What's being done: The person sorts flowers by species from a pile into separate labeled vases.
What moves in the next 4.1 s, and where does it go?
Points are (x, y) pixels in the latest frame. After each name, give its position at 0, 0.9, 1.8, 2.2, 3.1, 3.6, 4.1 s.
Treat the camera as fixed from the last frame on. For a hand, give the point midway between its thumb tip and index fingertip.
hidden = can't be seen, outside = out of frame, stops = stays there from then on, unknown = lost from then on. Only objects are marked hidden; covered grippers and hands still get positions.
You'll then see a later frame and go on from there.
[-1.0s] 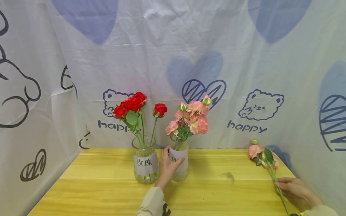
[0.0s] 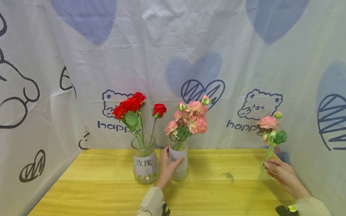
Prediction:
pink rose stem with bud: (270, 139) (265, 135) (261, 109) (252, 100) (229, 89) (198, 90) hidden
right hand: (257, 159) (245, 147) (232, 118) (222, 113) (206, 109) (191, 113) unknown

